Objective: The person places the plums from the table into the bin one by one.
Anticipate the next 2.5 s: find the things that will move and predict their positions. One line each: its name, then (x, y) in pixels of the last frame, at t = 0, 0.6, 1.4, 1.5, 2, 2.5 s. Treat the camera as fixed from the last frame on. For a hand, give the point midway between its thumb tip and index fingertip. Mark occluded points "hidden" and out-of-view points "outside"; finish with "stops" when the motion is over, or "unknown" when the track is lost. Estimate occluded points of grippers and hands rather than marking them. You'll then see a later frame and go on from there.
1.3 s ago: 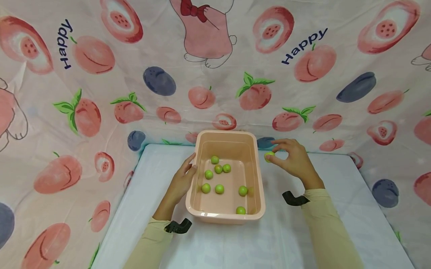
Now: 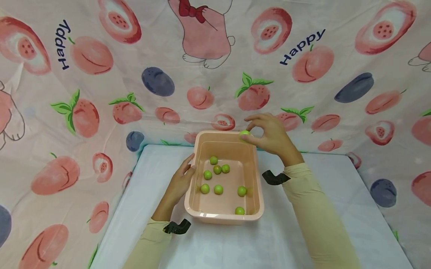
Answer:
small green plum: (244, 134) (229, 135) (228, 135) (228, 135) (229, 135) (213, 186)
right hand: (245, 137) (230, 137) stops

